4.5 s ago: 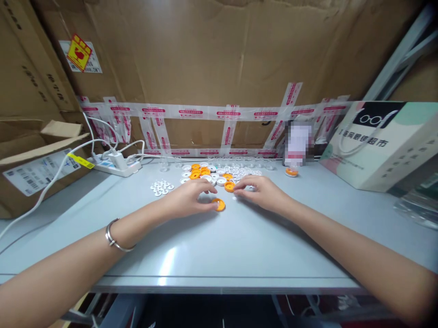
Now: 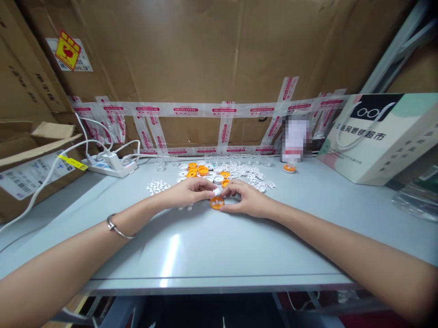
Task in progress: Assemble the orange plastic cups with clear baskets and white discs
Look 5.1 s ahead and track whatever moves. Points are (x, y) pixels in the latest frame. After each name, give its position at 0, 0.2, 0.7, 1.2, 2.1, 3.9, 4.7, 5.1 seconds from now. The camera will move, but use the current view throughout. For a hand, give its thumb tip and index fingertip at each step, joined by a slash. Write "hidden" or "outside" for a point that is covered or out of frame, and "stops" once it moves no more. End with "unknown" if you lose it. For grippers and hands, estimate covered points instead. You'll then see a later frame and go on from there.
round white plastic insert: (218, 191) (217, 198) stops
small white plastic hub: hidden hidden hidden hidden hidden (181, 174) (215, 197) (210, 183)
left hand: (216, 194)/(220, 193) (219, 202)/(222, 197) (223, 210)/(217, 201) (211, 205)/(223, 199) (176, 193)/(181, 193) (183, 176)/(181, 179) (215, 203)/(220, 203) (210, 190)/(211, 184)
right hand: (221, 209)/(221, 200) (221, 209)/(221, 201) (221, 208)/(220, 202) (220, 208)/(217, 200) (230, 189)/(227, 190) (236, 185)/(232, 182) (218, 197)/(221, 199) (240, 176)/(238, 177)

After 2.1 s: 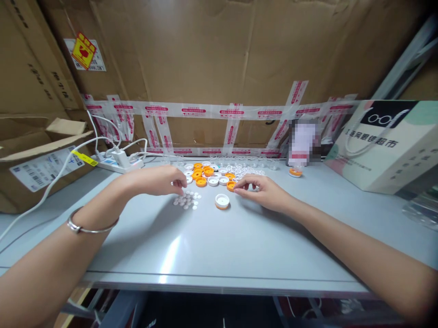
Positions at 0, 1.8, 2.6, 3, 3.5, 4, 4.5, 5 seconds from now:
small white plastic hub: hidden (187, 174) (223, 198) (217, 183) stops
small white printed tile: hidden hidden hidden hidden hidden hidden (238, 180) (241, 171)
left hand: (182, 193)/(187, 193) (190, 175)/(187, 179) (223, 204)/(227, 204) (218, 190)/(218, 185) stops
right hand: (236, 190)/(233, 191) (242, 187)/(237, 184) (226, 198)/(228, 200) (245, 178)/(244, 180) (245, 179)/(241, 182) (251, 177)/(244, 177) (241, 181)/(238, 179) (241, 168)/(240, 170)

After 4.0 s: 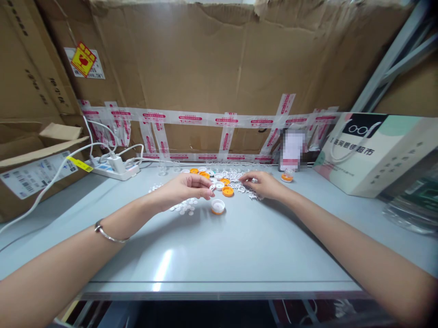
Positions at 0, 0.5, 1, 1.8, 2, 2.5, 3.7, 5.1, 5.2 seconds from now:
small white plastic hub: (211, 188) (212, 189) (212, 188) (216, 194) (216, 194) (217, 193) (218, 194) (218, 190) (216, 190)
small white printed tile: hidden (233, 185) (236, 176) (220, 194) (220, 194) (221, 193) (222, 194) (221, 190) (220, 190)
left hand: (213, 195)/(214, 189) (214, 196)/(214, 190) (214, 195)/(215, 189) (216, 198)/(219, 192) (216, 198)/(219, 193) (217, 196)/(222, 190) (219, 198)/(223, 191) (218, 196)/(220, 191) (217, 195)/(220, 191)
right hand: (245, 182)/(239, 182) (236, 186)/(233, 184) (236, 174)/(235, 176) (221, 194)/(214, 191) (222, 194)/(214, 192) (222, 194)/(215, 193) (220, 196)/(220, 194) (222, 195)/(216, 191) (221, 196)/(215, 190)

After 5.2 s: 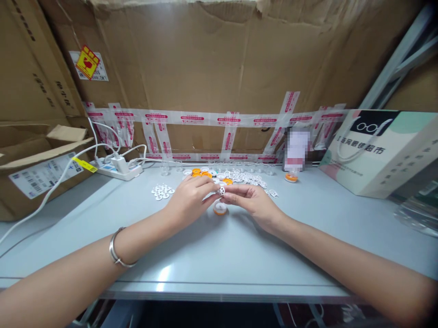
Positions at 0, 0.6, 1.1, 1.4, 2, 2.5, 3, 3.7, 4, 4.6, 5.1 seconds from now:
small white plastic hub: (218, 190) (213, 184) (214, 184) (223, 187) (220, 190) (219, 190) (223, 188) (222, 197) (221, 199) stops
small white printed tile: (222, 190) (215, 184) (215, 184) (223, 187) hidden hidden hidden (222, 197) stops
small white printed tile: (272, 193) (272, 193) (266, 181) (237, 181) (225, 190) (223, 189) (227, 188) hidden hidden hidden hidden
left hand: (219, 196)/(222, 191) (213, 187)/(212, 185) (213, 188)/(213, 184) (221, 194)/(222, 188) (220, 194)/(223, 190) (220, 194)/(221, 191) (223, 200)/(221, 190) (225, 216)/(218, 203) (224, 214)/(219, 204) (224, 212)/(223, 205) (224, 212)/(223, 206)
right hand: (223, 196)/(216, 191) (275, 195)/(271, 191) (264, 181)/(268, 180) (235, 181)/(239, 179) (227, 187)/(221, 185) (226, 190)/(222, 187) (225, 192)/(227, 189) (223, 200)/(222, 197) (222, 202)/(221, 199) stops

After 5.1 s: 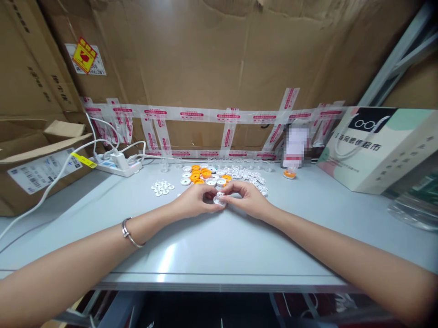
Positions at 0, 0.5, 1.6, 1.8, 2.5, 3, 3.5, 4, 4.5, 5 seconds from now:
clear plastic basket: hidden hidden (213, 175) (218, 186) (219, 194) stops
left hand: (223, 207)/(223, 201) (224, 208)/(223, 195) (211, 175)/(211, 163) (222, 192)/(223, 181) (221, 199)/(224, 193) (220, 198)/(224, 192) (223, 198)/(223, 190) (223, 201)/(224, 184) (218, 206)/(221, 186) (223, 195)/(224, 193)
right hand: (221, 199)/(220, 197) (229, 183)/(226, 182) (221, 207)/(222, 197) (220, 207)/(222, 199) (219, 206)/(223, 202) (219, 206)/(223, 202) (219, 206)/(222, 202) (220, 207)/(224, 203) (220, 207)/(221, 202) (219, 206)/(220, 202)

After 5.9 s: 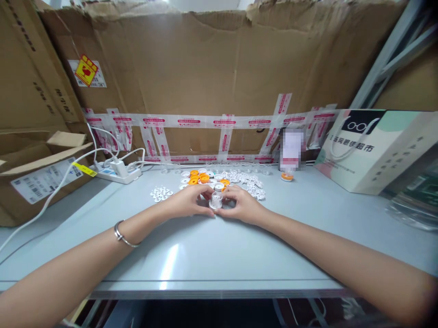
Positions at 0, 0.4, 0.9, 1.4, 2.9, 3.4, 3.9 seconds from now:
orange plastic cup: hidden hidden (216, 191) (223, 193) hidden (304, 181) (297, 181)
round white plastic insert: (216, 206) (215, 196) (216, 186) (222, 188) hidden (304, 178) (297, 178)
clear plastic basket: (216, 199) (214, 189) (214, 180) (219, 179) hidden (304, 173) (297, 173)
left hand: (215, 216)/(217, 198) (218, 203)/(219, 196) (220, 191)/(219, 187) (223, 189)/(228, 188) (218, 193)/(219, 176) (216, 195)/(222, 182) (209, 189)/(216, 178)
right hand: (216, 212)/(216, 204) (215, 203)/(217, 197) (223, 187)/(218, 189) (227, 188)/(223, 190) unknown

